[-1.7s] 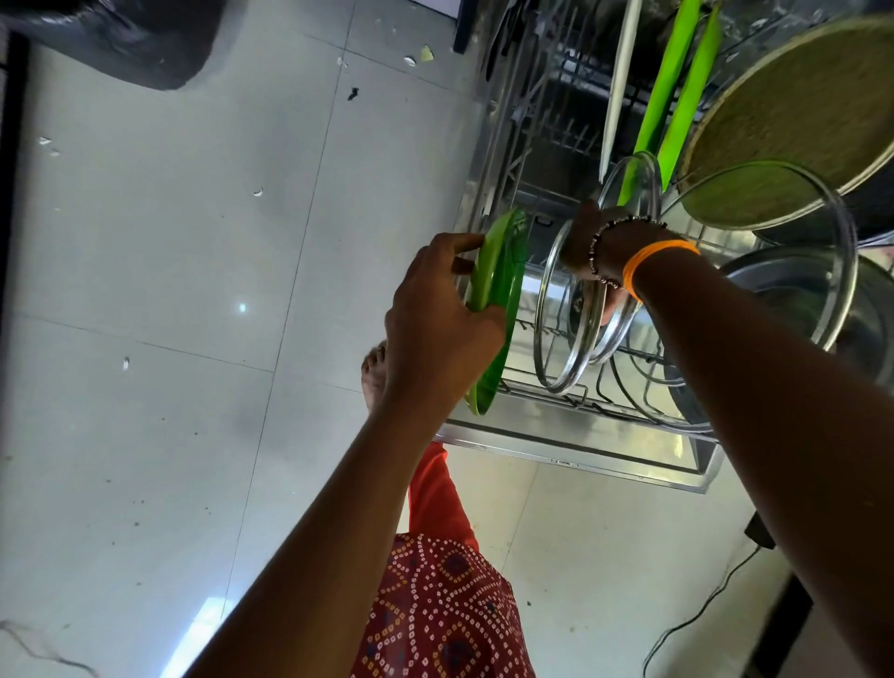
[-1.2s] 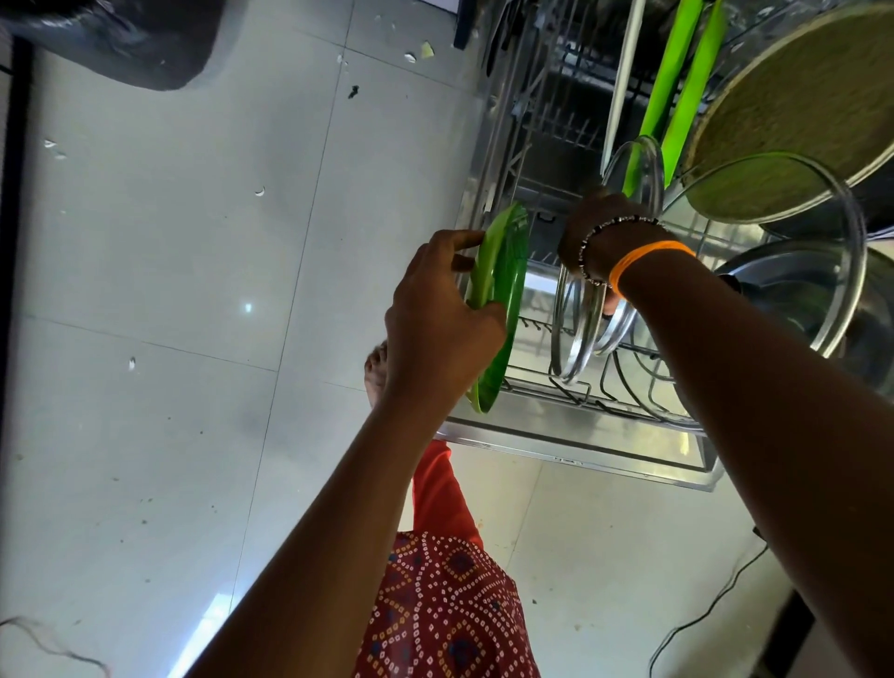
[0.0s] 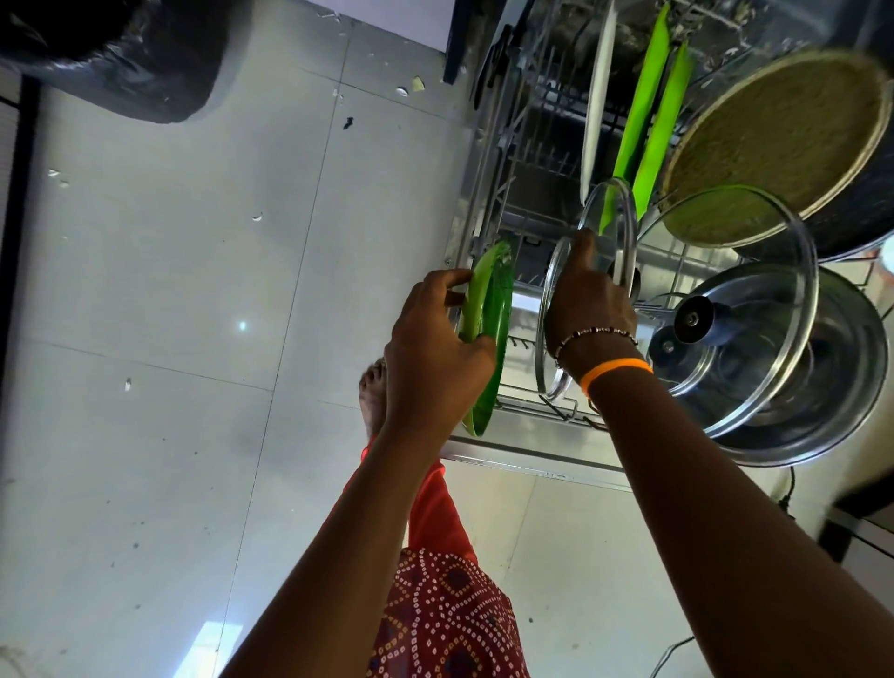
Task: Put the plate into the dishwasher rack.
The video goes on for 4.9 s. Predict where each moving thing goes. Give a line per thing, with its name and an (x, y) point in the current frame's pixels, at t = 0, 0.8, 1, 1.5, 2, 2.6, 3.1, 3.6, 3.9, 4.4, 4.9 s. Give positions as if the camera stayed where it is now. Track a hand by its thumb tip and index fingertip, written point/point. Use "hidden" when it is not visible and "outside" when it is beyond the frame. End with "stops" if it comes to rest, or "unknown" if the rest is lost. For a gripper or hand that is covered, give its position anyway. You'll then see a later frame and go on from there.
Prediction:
round green leaf-pattern plate: (489, 335) (488, 327) (486, 322) (473, 318) (474, 320) (526, 292) (553, 330) (616, 424) (723, 437) outside outside
glass lid with black knob: (562, 319) (552, 313) (551, 316) (545, 314) (515, 341) (547, 396) (667, 465) outside outside outside (878, 400)
left hand: (492, 331)/(470, 270) (491, 324)/(468, 261) (485, 319)/(462, 255) (467, 316)/(450, 251) (457, 319)/(455, 245) (522, 273)/(536, 206) (533, 325)/(540, 256) (593, 428)/(603, 346) (692, 447)/(712, 349) outside outside
right hand: (581, 293)/(594, 219) (584, 310)/(599, 220) (577, 308)/(598, 220) (563, 298)/(585, 221) (550, 342)/(577, 255) (582, 402)/(630, 304) (705, 523)/(850, 449) outside outside outside outside

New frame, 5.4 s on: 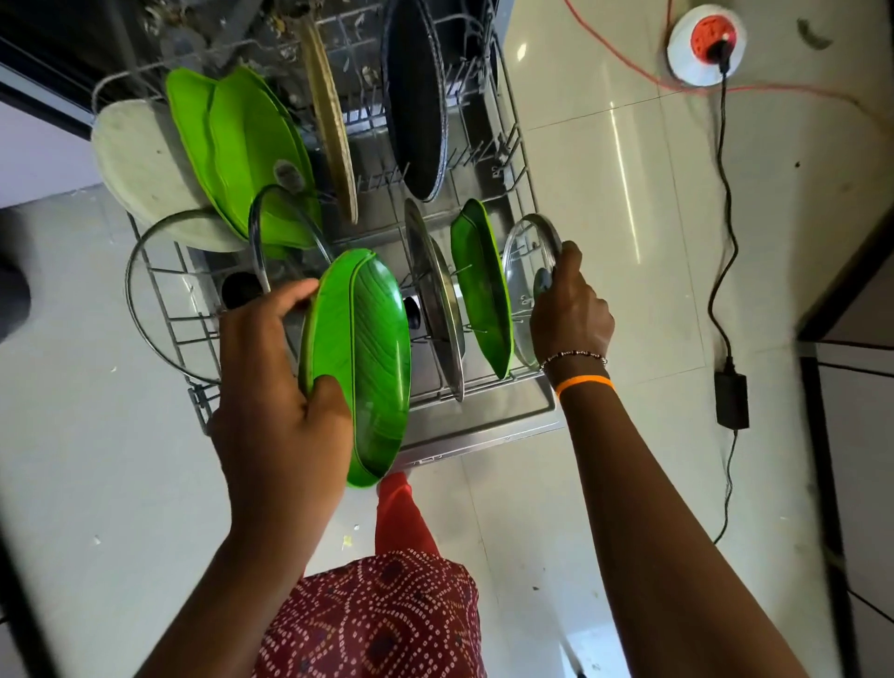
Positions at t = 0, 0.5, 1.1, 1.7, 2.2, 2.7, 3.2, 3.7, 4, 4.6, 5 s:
round green leaf-pattern plate: (358, 366) (375, 370) (354, 365) outside (3, 466) (11, 444) (77, 436) (98, 437) (102, 434) (106, 429) (125, 429)
glass lid with black knob: (532, 289) (537, 288) (517, 289) (475, 294) stops
glass lid with black knob: (203, 291) (203, 291) (203, 291) (203, 291) (189, 293) (177, 367) (224, 367) (238, 351) (243, 361) (261, 352) (267, 340)
left hand: (314, 386)/(310, 284) (341, 388)/(342, 295) (322, 388)/(303, 296) outside outside (2, 466)/outside (64, 440)/(30, 383) (85, 439)/(51, 384) (88, 437)/(54, 382) (93, 427)/(58, 376) (114, 431)/(81, 375)
right hand: (557, 284)/(572, 244) (563, 277)/(584, 242) (516, 283)/(546, 241) (111, 416)/(100, 401) (163, 304)/(183, 242) (188, 416)/(181, 337) (227, 402)/(238, 325) (257, 388)/(255, 319) (266, 404)/(255, 330) (286, 402)/(284, 342) (286, 395)/(287, 323)

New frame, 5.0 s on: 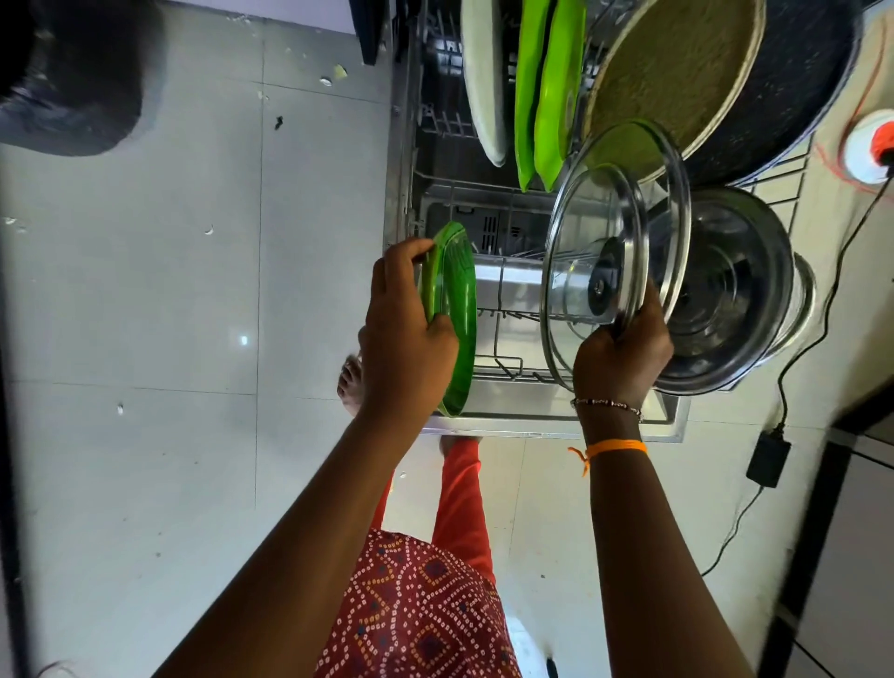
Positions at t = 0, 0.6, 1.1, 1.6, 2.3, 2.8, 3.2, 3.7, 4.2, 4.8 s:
round green leaf-pattern plate: (451, 317) (464, 320) (463, 325) (465, 337) (461, 341) (463, 331) (455, 331) (448, 326) (506, 246) outside
glass lid with black knob: (595, 277) (591, 277) (570, 290) (568, 302) (560, 297) (557, 299) (553, 301) (552, 301) (617, 271) (617, 271)
left hand: (433, 315)/(428, 243) (445, 318)/(443, 249) (448, 318)/(443, 252) (449, 326)/(444, 261) (443, 330)/(436, 265) (447, 320)/(436, 254) (444, 323)/(428, 255) (425, 321)/(409, 251) (356, 260)/(330, 195) (831, 215)/outside
right hand: (617, 340)/(644, 269) (609, 335)/(633, 262) (589, 331)/(609, 270) (586, 354)/(609, 291) (581, 353)/(602, 283) (576, 311)/(589, 263) (569, 298)/(585, 239) (548, 291)/(604, 234) (655, 310)/(610, 302) outside

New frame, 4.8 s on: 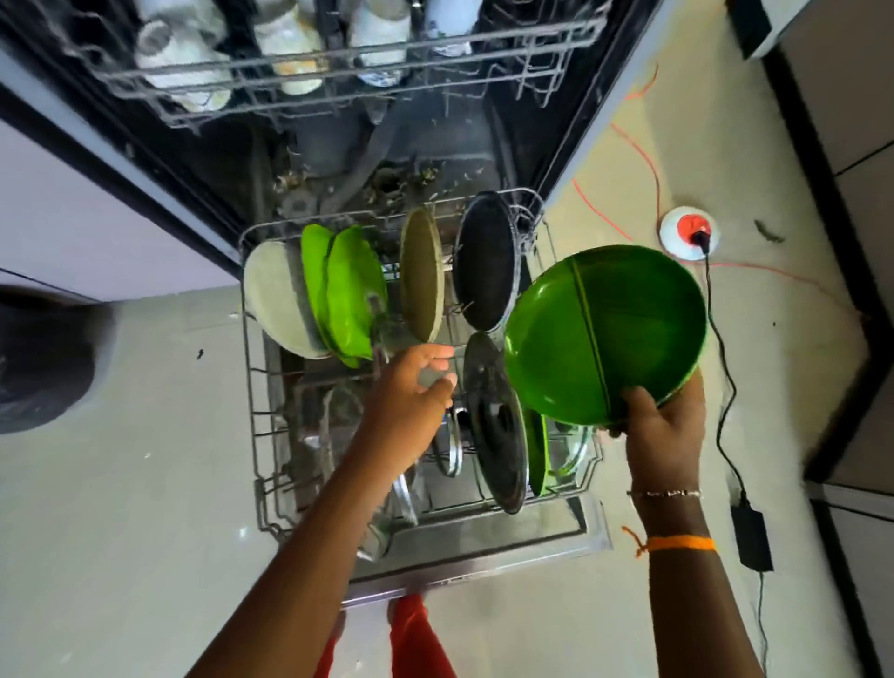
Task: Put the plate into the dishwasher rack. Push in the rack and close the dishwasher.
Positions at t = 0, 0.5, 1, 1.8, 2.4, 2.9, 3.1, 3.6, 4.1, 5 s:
round green leaf-pattern plate: (605, 335) (554, 275) (523, 246) (535, 242) (522, 251) (520, 260) stops
left hand: (449, 372)/(461, 350) (472, 323)/(475, 308) (453, 311)/(453, 294) (461, 308)/(462, 296) (432, 312)/(438, 301) (368, 338)/(378, 322) (297, 400)/(307, 376) unknown
right hand: (625, 387)/(640, 355) (574, 293)/(582, 267) (529, 253)/(541, 234) (541, 244)/(557, 229) (511, 281)/(526, 261) (514, 323)/(512, 312) (427, 386)/(413, 376) outside unknown

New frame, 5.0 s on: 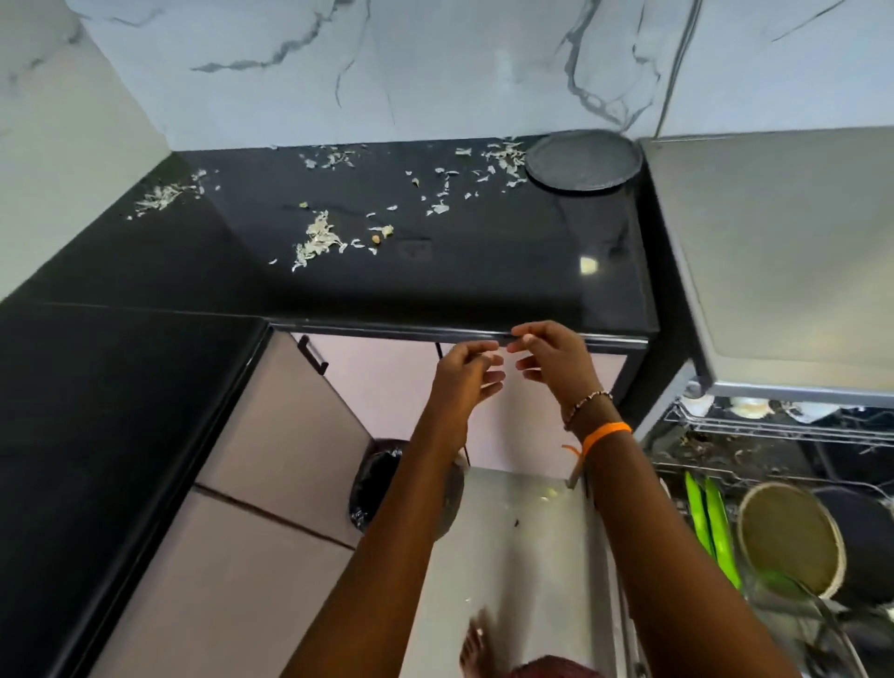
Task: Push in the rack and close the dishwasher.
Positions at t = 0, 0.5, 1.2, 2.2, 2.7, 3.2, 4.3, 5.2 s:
dark grey speckled plate: (584, 161) (584, 161) (585, 146) (608, 294) (791, 530) outside outside (859, 531)
left hand: (489, 350)/(493, 345) (512, 243)/(509, 242) (550, 163)/(559, 159) (515, 313)/(518, 298) (675, 512)/(676, 484) outside (802, 563)/(799, 551) (805, 547)/(801, 540)
right hand: (530, 334)/(513, 331) (591, 209)/(584, 217) (608, 157)/(614, 155) (650, 326)/(647, 307) (891, 593)/(891, 580) outside outside outside

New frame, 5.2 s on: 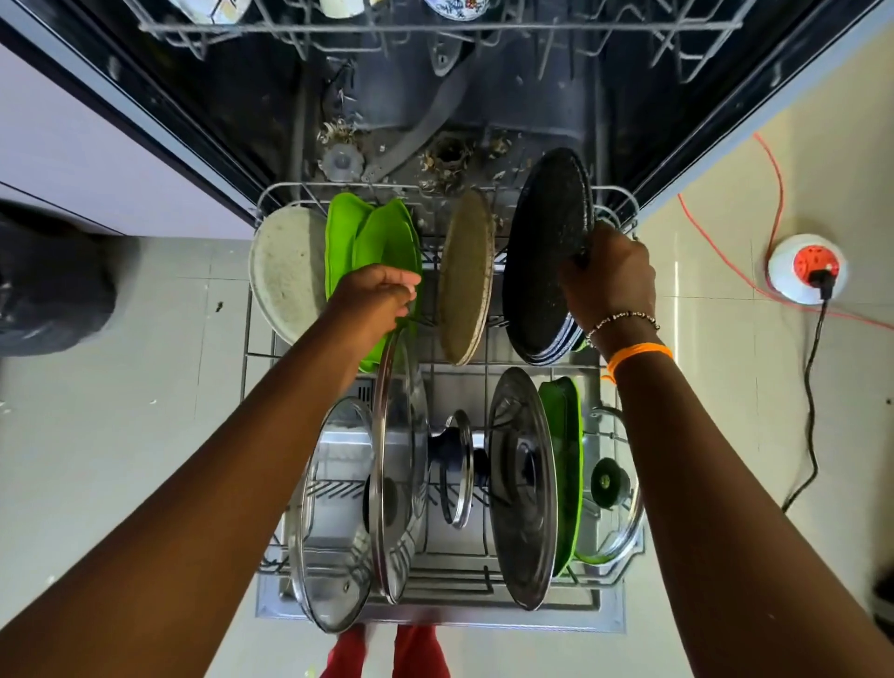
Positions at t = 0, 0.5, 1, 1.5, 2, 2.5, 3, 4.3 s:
dark grey speckled plate: (549, 254) (539, 261) (525, 276) stops
wire dishwasher plate rack: (447, 384) (447, 384) (447, 384) (447, 384) (447, 384) (447, 372) (446, 334) (444, 146)
left hand: (409, 285)/(422, 275) (430, 294)/(433, 274) (427, 297)/(431, 281) (307, 348)/(323, 331) (209, 587)/(210, 590) (305, 596)/(306, 594) (312, 540)/(311, 521) (325, 277)/(324, 262)
right hand: (574, 246)/(582, 242) (565, 254)/(571, 253) (547, 275)/(560, 259) (596, 420)/(585, 406) (534, 644)/(524, 637) (485, 600)/(488, 578) (489, 525)/(480, 522) (499, 277)/(497, 270)

